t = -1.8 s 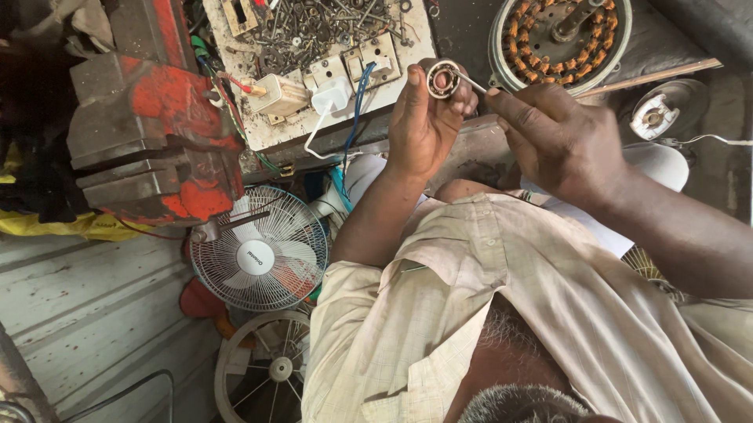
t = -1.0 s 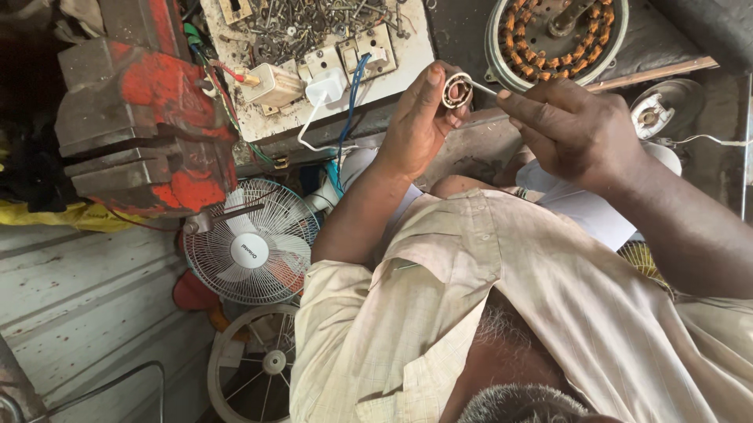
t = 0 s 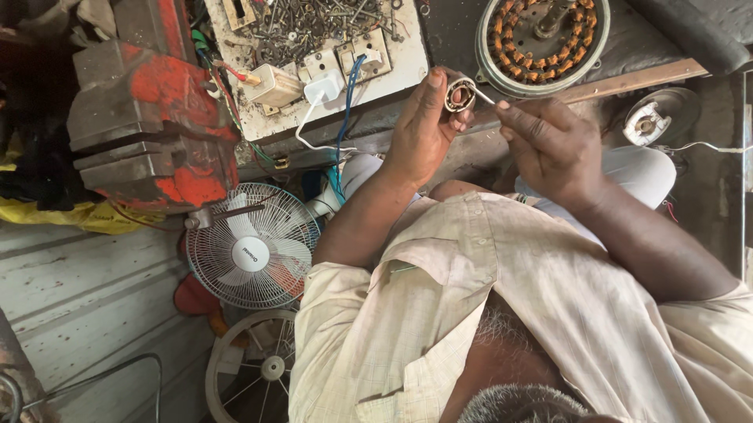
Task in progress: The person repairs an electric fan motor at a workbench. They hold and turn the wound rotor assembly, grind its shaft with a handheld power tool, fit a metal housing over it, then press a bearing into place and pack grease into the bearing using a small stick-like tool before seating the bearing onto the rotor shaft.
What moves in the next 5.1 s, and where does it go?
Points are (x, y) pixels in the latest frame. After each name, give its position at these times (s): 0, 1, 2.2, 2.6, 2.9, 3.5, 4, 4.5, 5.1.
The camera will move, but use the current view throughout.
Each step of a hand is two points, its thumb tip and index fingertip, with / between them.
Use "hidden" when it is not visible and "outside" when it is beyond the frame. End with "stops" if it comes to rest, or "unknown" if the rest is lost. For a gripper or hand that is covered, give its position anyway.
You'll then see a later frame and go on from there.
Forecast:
small steel ball bearing: (460, 95) (478, 103) (499, 128) (483, 114) (490, 122) (492, 122) (489, 111) (485, 107) (487, 102)
green-handled screwdriver: (502, 109) (546, 127) (558, 125) (555, 142) (551, 144) (540, 138) (527, 141) (507, 140) (510, 140)
left hand: (432, 78)/(460, 85) (451, 75)/(472, 108) (479, 98)/(501, 115) (453, 90)/(482, 106) (469, 105)/(488, 122) (473, 104)/(493, 120) (463, 99)/(489, 103) (455, 102)/(483, 109) (462, 108)/(484, 105)
right hand: (506, 129)/(498, 105) (566, 149)/(546, 127) (585, 134)/(566, 125) (582, 159)/(559, 145) (596, 169)/(551, 148) (579, 153)/(539, 142) (546, 163)/(527, 145) (509, 161)/(506, 143) (511, 163)/(508, 141)

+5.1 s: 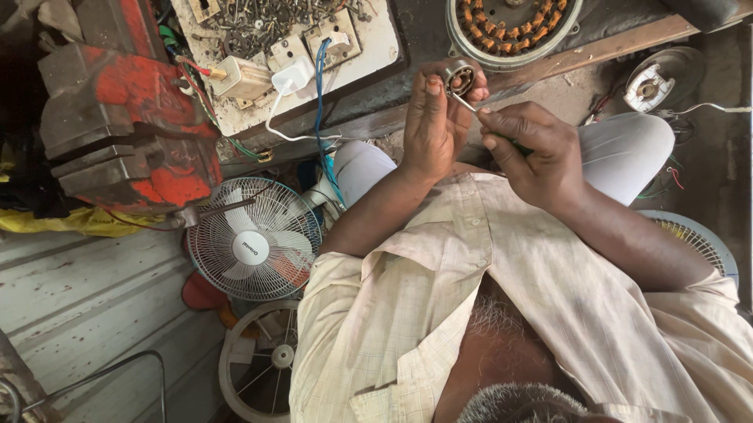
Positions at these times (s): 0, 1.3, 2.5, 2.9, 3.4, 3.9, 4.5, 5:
small steel ball bearing: (459, 78) (449, 77) (450, 73) (453, 77) (449, 76) (443, 83) (446, 83) (410, 82)
green-handled screwdriver: (485, 115) (491, 110) (485, 103) (490, 104) (483, 97) (475, 101) (466, 90) (443, 91)
left hand: (433, 86)/(456, 81) (439, 98)/(444, 83) (431, 84)/(445, 78) (436, 88)/(451, 77) (429, 80)/(448, 82) (417, 78)/(443, 81) (423, 74)/(441, 85) (391, 62)/(405, 75)
right hand: (489, 139)/(483, 117) (499, 130)/(490, 102) (485, 122)/(484, 95) (494, 126)/(490, 98) (485, 120)/(478, 93) (480, 120)/(471, 98) (478, 120)/(461, 89) (460, 130)/(448, 91)

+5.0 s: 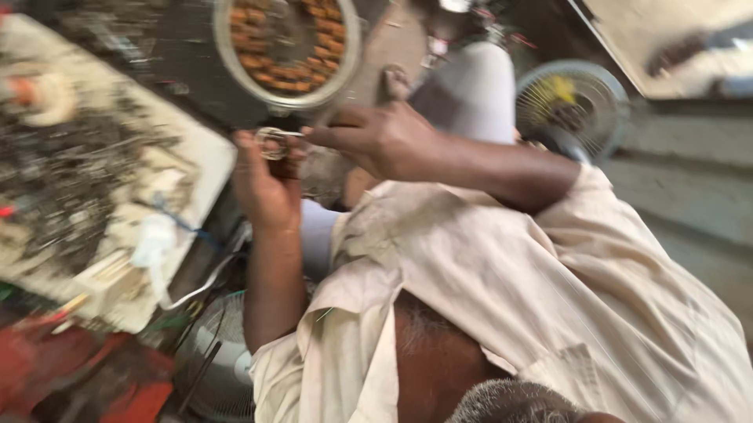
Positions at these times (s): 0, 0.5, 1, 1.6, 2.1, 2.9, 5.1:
small steel ball bearing: (272, 143) (316, 133) (336, 115) (353, 159) (311, 176) (328, 135) (279, 110)
green-handled screwdriver: (306, 135) (357, 133) (380, 121) (398, 193) (343, 180) (360, 125) hidden
left hand: (241, 141)/(262, 140) (285, 131)/(317, 131) (311, 119)/(333, 122) (327, 160)/(343, 151) (284, 176)/(313, 173) (303, 128)/(331, 130) (260, 112)/(279, 112)
right hand: (347, 154)/(310, 133) (389, 153)/(359, 138) (401, 143)/(380, 124) (414, 206)/(397, 194) (363, 191)/(341, 185) (383, 131)/(354, 134) unknown

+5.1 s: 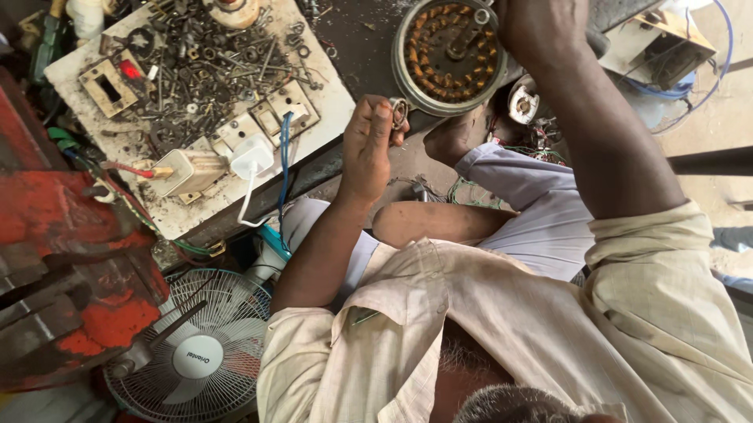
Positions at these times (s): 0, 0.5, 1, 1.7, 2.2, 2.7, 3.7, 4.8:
small steel ball bearing: (398, 114) (402, 116) (403, 117) (419, 122) (423, 125) (447, 132) (484, 171) (557, 235)
green-handled screwdriver: hidden hidden hidden (512, 162) (495, 171) (495, 175) (498, 181) (565, 235)
left hand: (384, 107)/(394, 116) (388, 110)/(399, 118) (385, 111)/(398, 117) (395, 124)/(412, 117) (443, 138)/(429, 101) (433, 141)/(443, 108) (474, 179)/(478, 150) unknown

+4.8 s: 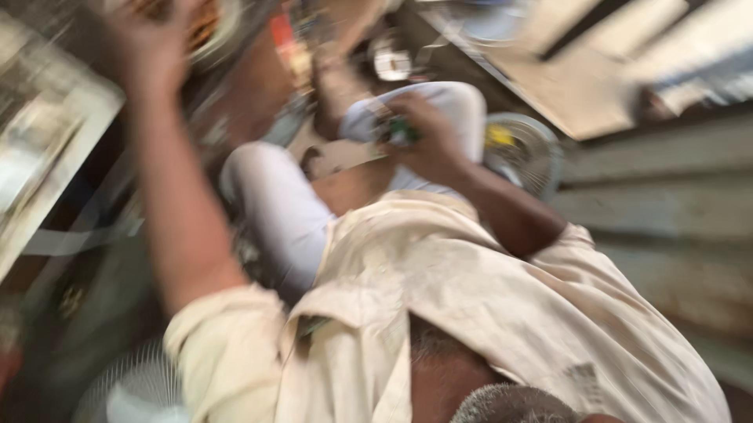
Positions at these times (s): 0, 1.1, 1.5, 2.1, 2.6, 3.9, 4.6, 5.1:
small steel ball bearing: (388, 129) (416, 140) (399, 123) (290, 49) outside outside outside (159, 5)
green-handled screwdriver: (394, 126) (425, 134) (403, 117) (288, 40) outside outside outside outside
copper-wound rotor assembly in round metal housing: hidden (224, 27) (244, 33) (174, 40) (171, 69) (188, 34) (174, 27) (179, 35)
right hand: (377, 149)/(383, 110) (405, 160)/(422, 122) (384, 145)/(397, 101) (286, 77)/(279, 25) outside (177, 10)/outside (161, 17)/outside (180, 30)/outside

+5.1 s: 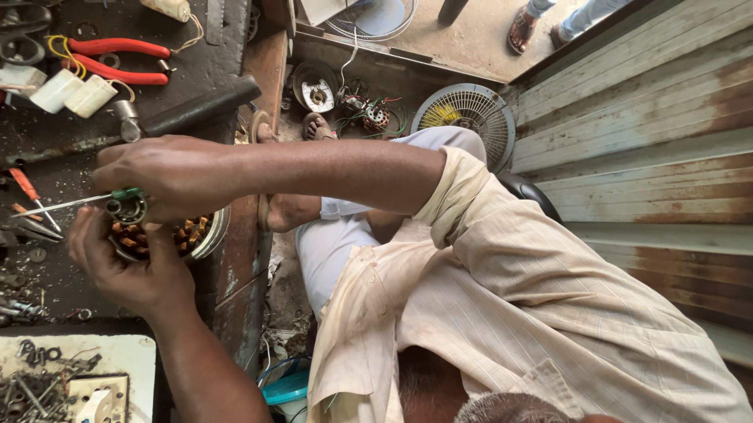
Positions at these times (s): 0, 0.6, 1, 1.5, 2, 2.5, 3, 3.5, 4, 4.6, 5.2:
small steel ball bearing: (127, 208) (137, 208) (141, 212) (140, 214) (156, 203) (180, 209) (221, 179) (231, 123) (182, 163) (304, 234) (279, 248)
green-handled screwdriver: (94, 197) (126, 193) (121, 200) (117, 204) (124, 188) (150, 199) (206, 158) (238, 101) (188, 135) (305, 216) (275, 231)
copper-wound rotor assembly in round metal housing: (162, 223) (165, 219) (162, 220) (158, 218) (157, 216) (175, 221) (253, 205) (188, 187) (183, 187) (168, 214) (158, 219)
left hand: (159, 216)/(114, 212) (164, 215)/(131, 210) (169, 221)/(132, 213) (172, 223)/(136, 223) (126, 239)/(92, 227) (148, 239)/(133, 229) (226, 217)/(209, 194) (167, 223)/(154, 216) (163, 219)/(135, 207) (226, 228)/(111, 238) (230, 229)/(114, 236)
right hand: (158, 217)/(102, 197) (164, 225)/(119, 188) (160, 226)/(111, 194) (154, 235)/(114, 193) (157, 232)/(134, 183) (181, 232)/(152, 193) (222, 209)/(203, 151) (233, 148)/(211, 112) (209, 178)/(168, 145) (313, 256)/(289, 224) (289, 269)/(262, 235)

